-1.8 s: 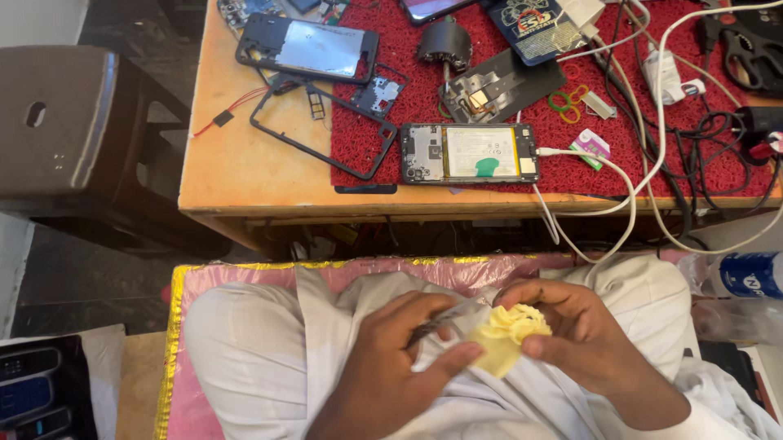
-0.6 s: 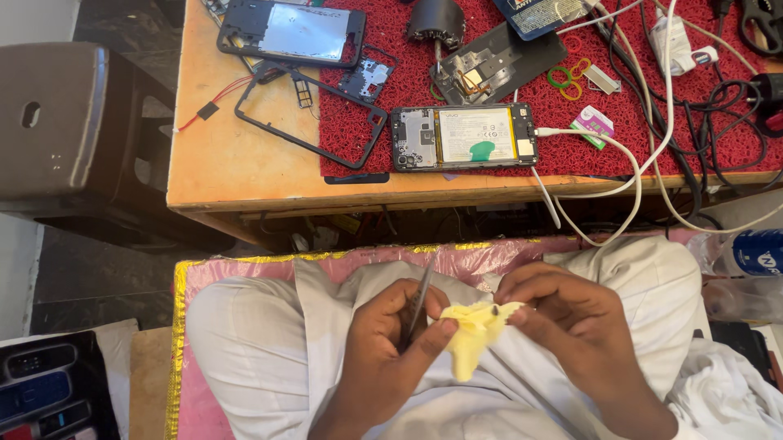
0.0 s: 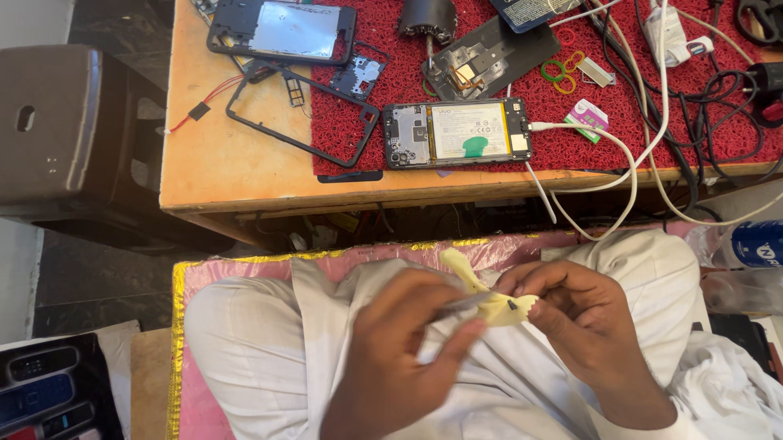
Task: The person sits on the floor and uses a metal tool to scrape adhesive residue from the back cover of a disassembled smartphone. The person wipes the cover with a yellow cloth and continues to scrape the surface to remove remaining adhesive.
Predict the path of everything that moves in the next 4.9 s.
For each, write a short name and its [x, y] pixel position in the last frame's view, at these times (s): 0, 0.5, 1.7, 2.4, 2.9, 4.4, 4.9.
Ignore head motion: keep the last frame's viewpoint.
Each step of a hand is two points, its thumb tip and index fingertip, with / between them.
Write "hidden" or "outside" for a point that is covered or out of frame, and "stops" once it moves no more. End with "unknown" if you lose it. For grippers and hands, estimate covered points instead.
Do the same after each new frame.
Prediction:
yellow cleaning cloth: [499, 307] [509, 319] [565, 38] stops
metal tweezers: [459, 304] [473, 304] [582, 217] [556, 243] [549, 234] [532, 265] [573, 257]
left hand: [478, 326]/[464, 296] [485, 321]/[475, 305] [446, 283]/[445, 269] [426, 166]/[385, 79] [497, 207]/[489, 168] [524, 256]/[514, 257] [436, 200]/[433, 226]
right hand: [530, 308]/[525, 296] [541, 308]/[536, 296] [600, 208]/[583, 202] [555, 239]/[545, 232] [558, 246]/[545, 235] [537, 281]/[527, 267] [538, 265]/[544, 243]

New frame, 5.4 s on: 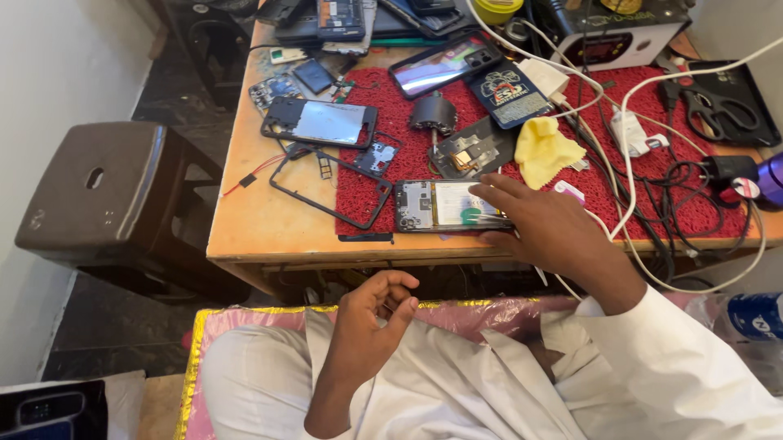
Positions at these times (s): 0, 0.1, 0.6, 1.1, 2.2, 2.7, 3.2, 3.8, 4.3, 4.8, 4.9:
yellow cleaning cloth: [544, 150] [544, 150] [544, 150] [544, 150] [544, 150] [544, 150] [544, 150] [544, 150] [544, 150] [543, 97] [545, 97]
metal tweezers: [493, 220] [491, 220] [481, 214] [472, 213] [542, 246] [549, 238] [684, 192] [676, 216] [631, 222] [644, 204] [634, 201]
opened smartphone with exposed battery: [453, 205] [451, 205] [448, 192] [444, 188] [456, 263] [477, 215] [618, 162] [609, 186] [572, 195] [586, 186] [576, 185]
black phone back cover: [475, 149] [475, 149] [475, 149] [475, 149] [475, 149] [475, 149] [475, 149] [495, 150] [493, 150] [496, 105] [495, 104]
white charging cable: [624, 220] [623, 218] [625, 210] [624, 211] [620, 220] [612, 218] [612, 228] [609, 240] [583, 255] stops
left hand: [415, 301]/[413, 286] [414, 300]/[414, 286] [425, 293]/[428, 294] [431, 295]/[434, 296] [370, 245]/[460, 191] [384, 235]/[392, 213] [464, 175]/[453, 149] [480, 178]/[484, 107] [482, 184]/[491, 107] [496, 154]/[478, 72] [496, 147]/[470, 62]
right hand: [485, 242]/[473, 184] [484, 240]/[473, 188] [485, 220]/[466, 182] [472, 224]/[465, 190] [515, 257]/[493, 271] [516, 230]/[506, 241] [660, 177]/[672, 163] [645, 202]/[651, 187] [604, 211]/[615, 195] [621, 194]/[621, 188] [608, 192]/[610, 186]

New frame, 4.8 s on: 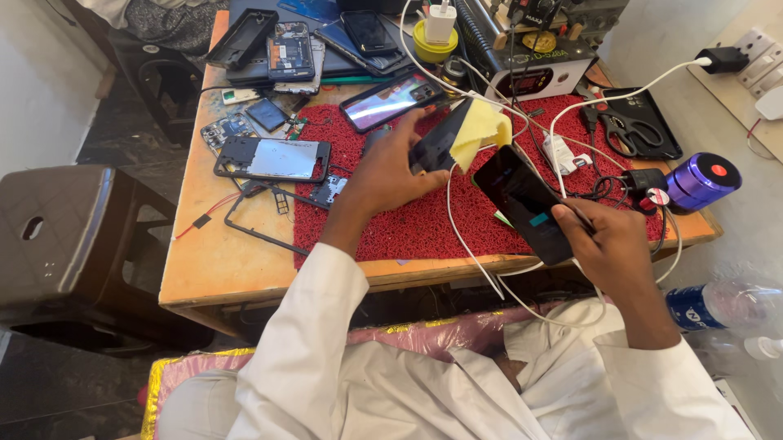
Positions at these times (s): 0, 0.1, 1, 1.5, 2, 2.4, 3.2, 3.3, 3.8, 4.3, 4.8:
yellow cleaning cloth: [480, 130] [480, 130] [328, 129] [409, 191] [491, 163] stops
metal tweezers: [577, 216] [569, 214] [436, 266] [462, 174] [509, 203] [497, 247] [464, 286] [462, 294] [449, 314] [450, 318] [460, 323]
opened smartphone with exposed battery: [526, 204] [517, 204] [417, 220] [411, 213] stops
black phone back cover: [440, 138] [439, 137] [296, 137] [362, 189] [385, 228] [365, 242] [330, 317] [328, 323] [327, 342] [327, 339] [336, 354]
white charging cable: [536, 266] [532, 268] [550, 234] [539, 244] stops
left hand: [446, 182]/[422, 110] [444, 176]/[413, 101] [321, 178]/[256, 117] [372, 235]/[330, 154] [383, 281]/[350, 185] [364, 344]/[319, 284] [390, 296]/[396, 277] [393, 299]/[400, 282] [404, 312]/[410, 279] [401, 312]/[408, 275] [420, 319]/[437, 287]
right hand: [557, 209]/[557, 204] [546, 208]/[547, 202] [427, 259]/[432, 236] [426, 192]/[429, 179] [473, 208]/[477, 199] [459, 252]/[454, 259] [468, 316]/[452, 298] [476, 325]/[461, 302] [459, 343]/[457, 312] [458, 343]/[453, 312] [470, 345]/[468, 317]

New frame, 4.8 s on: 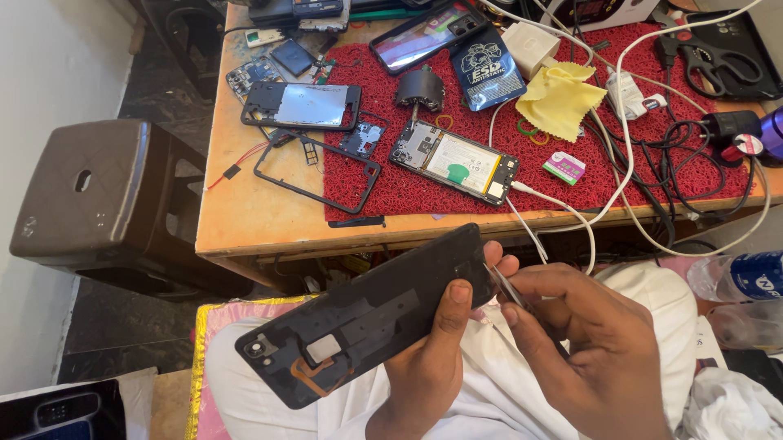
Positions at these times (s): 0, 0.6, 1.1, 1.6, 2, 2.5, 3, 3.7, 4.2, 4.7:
metal tweezers: [505, 287] [511, 290] [500, 274] [497, 277] [496, 276] [498, 276] [491, 280] [502, 308] [511, 315] hidden
black phone back cover: [367, 315] [376, 322] [361, 306] [368, 285] [368, 281] [375, 277] [383, 274] [380, 273] [398, 280] [398, 280]
left hand: [461, 283]/[481, 247] [477, 295]/[493, 261] [456, 286]/[466, 255] [449, 294]/[448, 274] [450, 295]/[445, 276] [454, 297]/[451, 274] [458, 295]/[456, 273] [443, 301]/[438, 278] [461, 311]/[465, 298] [462, 312]/[466, 297]
right hand: [515, 312]/[514, 281] [518, 314]/[520, 290] [509, 292]/[512, 266] [525, 291]/[520, 268] [522, 292]/[524, 268] [527, 283]/[524, 261] [513, 295]/[506, 270] [523, 304]/[507, 299] [530, 318]/[519, 320] [533, 325]/[536, 309]

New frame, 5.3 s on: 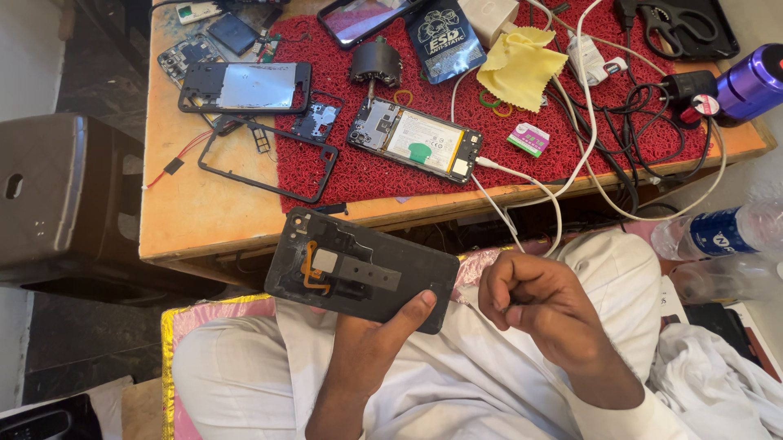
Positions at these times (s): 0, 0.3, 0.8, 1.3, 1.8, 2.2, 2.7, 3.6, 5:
metal tweezers: hidden hidden hidden [472, 309] [491, 312] [508, 315] [474, 321] [441, 329] [466, 266]
black phone back cover: [361, 270] [362, 271] [366, 271] [371, 275] [384, 288] [391, 287] [403, 288] [350, 321] [341, 315]
left hand: [426, 299]/[426, 281] [427, 299]/[427, 281] [431, 301]/[428, 280] [434, 304]/[431, 281] [435, 304]/[434, 277] [431, 296]/[436, 276] [396, 287]/[447, 294] [380, 299]/[417, 300] [401, 279]/[403, 218]
right hand: [518, 319]/[507, 307] [505, 321]/[502, 315] [501, 323]/[503, 321] [486, 323]/[482, 318] [518, 314]/[516, 301] [523, 319]/[517, 302] [488, 312]/[476, 308] [468, 334]/[469, 329] [477, 293]/[470, 261]

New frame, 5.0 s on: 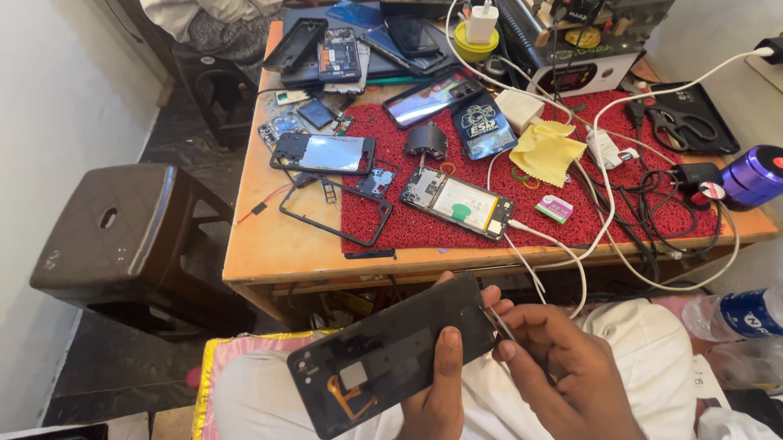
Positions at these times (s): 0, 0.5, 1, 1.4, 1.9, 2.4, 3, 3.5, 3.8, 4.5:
metal tweezers: [499, 325] [506, 326] [513, 332] [516, 334] [523, 338] [531, 330] [513, 320] [492, 305] stops
black phone back cover: [393, 354] [397, 356] [394, 359] [413, 363] [415, 373] [399, 344] [403, 332] [392, 309] [393, 307] [386, 304]
left hand: [448, 326]/[448, 277] [451, 332]/[449, 281] [453, 334]/[454, 286] [467, 342]/[472, 292] [487, 351]/[494, 311] [460, 328]/[468, 307] [457, 326]/[460, 305] [444, 315]/[450, 302] [443, 316]/[449, 304] [436, 317]/[443, 305]
right hand: [509, 351]/[503, 321] [510, 348]/[507, 323] [518, 355]/[515, 333] [520, 359]/[515, 335] [526, 358]/[525, 339] [517, 332]/[523, 313] [508, 329]/[512, 309] [504, 319]/[507, 303] [502, 324]/[498, 303] [495, 321]/[494, 301]

